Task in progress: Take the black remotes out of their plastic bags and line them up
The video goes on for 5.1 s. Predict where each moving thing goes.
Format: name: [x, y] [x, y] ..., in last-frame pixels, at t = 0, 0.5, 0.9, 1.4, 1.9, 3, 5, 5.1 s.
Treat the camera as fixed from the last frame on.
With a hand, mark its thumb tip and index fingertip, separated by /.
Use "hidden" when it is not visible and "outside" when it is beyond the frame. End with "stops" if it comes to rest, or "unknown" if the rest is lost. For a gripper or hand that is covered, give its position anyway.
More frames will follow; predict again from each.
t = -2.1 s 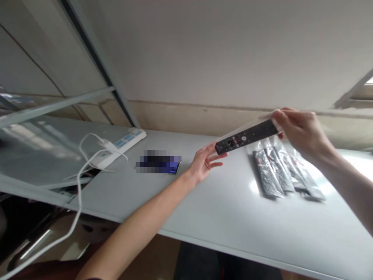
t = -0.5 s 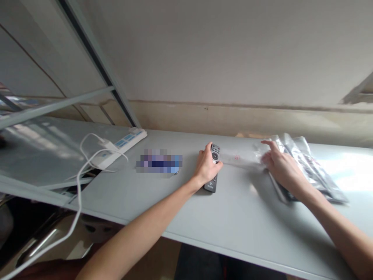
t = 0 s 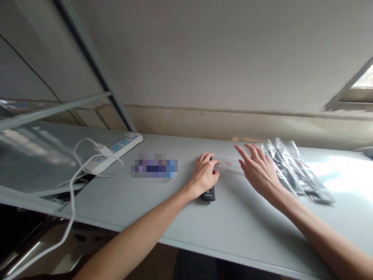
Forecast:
black remote: [282, 177] [282, 177] [282, 177] [282, 177] [282, 177] [270, 180] [246, 138] [245, 140]
clear plastic bag: [231, 165] [227, 157] stops
clear plastic bag: [279, 173] [279, 173] [279, 173] [279, 173] [279, 173] [267, 174] [243, 137] [248, 135]
left hand: [214, 171]/[221, 162] [215, 174]/[225, 159] [218, 176]/[222, 158] [218, 174]/[219, 159] [216, 173]/[217, 159] [218, 169]/[217, 158] [221, 152]/[227, 152] [222, 153]/[228, 153]
right hand: [241, 160]/[235, 148] [228, 166]/[225, 154] [228, 168]/[224, 157] [232, 167]/[230, 156] [240, 163]/[239, 151] [256, 164]/[254, 156] [271, 107]/[263, 117] [275, 106]/[267, 117]

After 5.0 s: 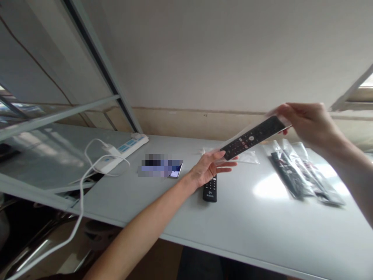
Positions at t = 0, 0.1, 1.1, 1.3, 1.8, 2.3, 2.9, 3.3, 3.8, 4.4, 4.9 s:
black remote: [252, 138] [251, 140] [226, 166] [227, 168] [226, 176] [226, 179] stops
clear plastic bag: [248, 137] [253, 135] [253, 147] [247, 153] [237, 151] [232, 152] stops
left hand: [226, 153]/[232, 153] [227, 153]/[233, 154] [242, 165]/[231, 156] [239, 167]/[230, 152] [232, 173]/[231, 156] [228, 170]/[229, 162] [233, 174]/[231, 163] [232, 173]/[230, 161] [230, 174]/[229, 161] [229, 174]/[227, 162] [234, 170]/[227, 158]
right hand: [275, 107]/[268, 118] [280, 107]/[271, 118] [272, 149]/[273, 145] [266, 150]/[269, 145] [260, 149]/[264, 144] [255, 153]/[259, 139] [239, 163]/[231, 154] [239, 165]/[232, 157] [246, 158]/[239, 154] [248, 158]/[243, 150] [243, 162]/[239, 154]

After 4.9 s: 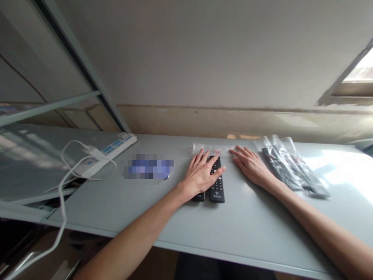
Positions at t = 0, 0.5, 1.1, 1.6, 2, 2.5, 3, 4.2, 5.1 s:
black remote: [282, 169] [282, 169] [282, 169] [282, 169] [282, 169] [280, 168] [268, 135] [234, 141] [208, 139]
clear plastic bag: [279, 164] [279, 164] [279, 164] [279, 164] [279, 164] [276, 163] [260, 132] [230, 142] [260, 122]
left hand: [225, 168]/[218, 155] [223, 167]/[218, 155] [214, 166]/[216, 155] [212, 168]/[216, 157] [216, 170]/[217, 157] [219, 165]/[223, 157] [217, 148]/[207, 133] [210, 148]/[209, 143] [210, 143]/[209, 147]
right hand: [235, 159]/[231, 151] [236, 158]/[233, 148] [223, 176]/[217, 167] [223, 179]/[217, 181] [241, 162]/[234, 163] [275, 175]/[275, 164] [272, 145]/[274, 128] [260, 132]/[256, 139] [288, 115]/[289, 118]

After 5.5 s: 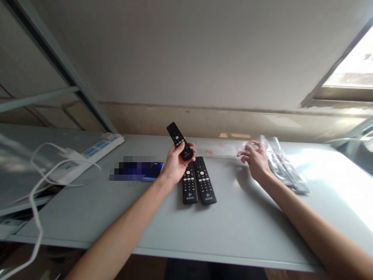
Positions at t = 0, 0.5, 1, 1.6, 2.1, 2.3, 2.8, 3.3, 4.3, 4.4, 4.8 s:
black remote: [180, 142] [184, 144] [187, 144] [219, 156] [231, 164] [230, 175] [217, 184] [213, 183] stops
black remote: [279, 167] [279, 167] [279, 167] [279, 167] [279, 167] [279, 167] [279, 167] [279, 167] [270, 165] [272, 167] [240, 157]
clear plastic bag: [221, 149] [215, 148] [212, 150] [216, 153] stops
clear plastic bag: [276, 163] [276, 163] [276, 163] [276, 163] [276, 163] [276, 163] [276, 163] [276, 163] [269, 160] [271, 162] [230, 149]
left hand: [188, 141]/[186, 142] [189, 146]/[190, 144] [191, 147]/[191, 146] [218, 167]/[218, 157] [208, 165]/[197, 170] [208, 172]/[197, 172] [207, 167]/[202, 170] [207, 171]/[203, 175] [208, 160]/[209, 160] [210, 161]/[211, 161] [212, 151]/[212, 152]
right hand: [243, 144]/[250, 143] [235, 145]/[239, 137] [222, 159]/[219, 150] [224, 153]/[221, 161] [228, 154]/[231, 163] [222, 163]/[230, 171] [212, 171]/[231, 184] [211, 172]/[228, 185] [268, 173]/[255, 164] [270, 173]/[258, 162] [234, 166]/[229, 150]

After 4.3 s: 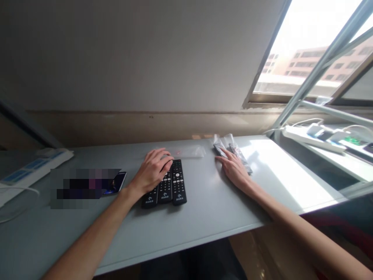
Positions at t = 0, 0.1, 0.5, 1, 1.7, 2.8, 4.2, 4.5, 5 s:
black remote: [225, 157] [225, 158] [182, 152] [180, 153] [180, 141] [150, 141] [190, 163] [193, 179] [190, 180]
clear plastic bag: [223, 153] [224, 154] [174, 146] [171, 153] [183, 137] [189, 149] [177, 154] stops
left hand: [172, 161]/[175, 162] [173, 161]/[176, 162] [170, 151]/[174, 153] [168, 151]/[168, 150] [163, 153]/[164, 151] [155, 147]/[154, 150] [177, 166]/[176, 173] [180, 180]/[168, 179] [179, 176]/[166, 177]
right hand: [226, 164]/[216, 158] [227, 163]/[218, 157] [192, 162]/[183, 148] [197, 146]/[199, 156] [199, 114]/[202, 122] [210, 140]/[213, 143] [187, 153]/[197, 162] [186, 167]/[202, 176] [186, 168]/[202, 178]

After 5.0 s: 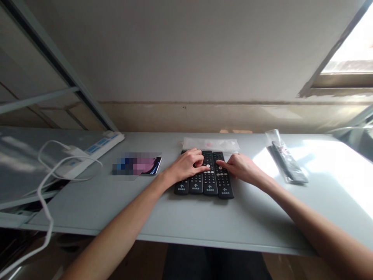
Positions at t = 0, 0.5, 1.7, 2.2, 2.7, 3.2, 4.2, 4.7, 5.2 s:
black remote: [289, 163] [289, 163] [287, 163] [287, 162] [224, 133] [209, 143] [201, 130] [182, 129] [178, 134]
clear plastic bag: [286, 157] [286, 157] [283, 156] [285, 157] [217, 128] [202, 141] [220, 118] [239, 121] [215, 137]
left hand: [210, 168]/[197, 167] [194, 143]/[196, 143] [187, 144]/[190, 141] [185, 143]/[187, 139] [194, 140]/[197, 134] [197, 141]/[197, 143] [189, 136]/[191, 140] [186, 135]/[183, 135] [186, 138]/[185, 135]
right hand: [217, 161]/[235, 175] [232, 140]/[230, 143] [270, 152]/[276, 144] [278, 160]/[285, 149] [226, 147]/[233, 122] [223, 144]/[226, 134] [246, 93]/[251, 101] [265, 124]/[267, 126] [238, 130]/[241, 130]

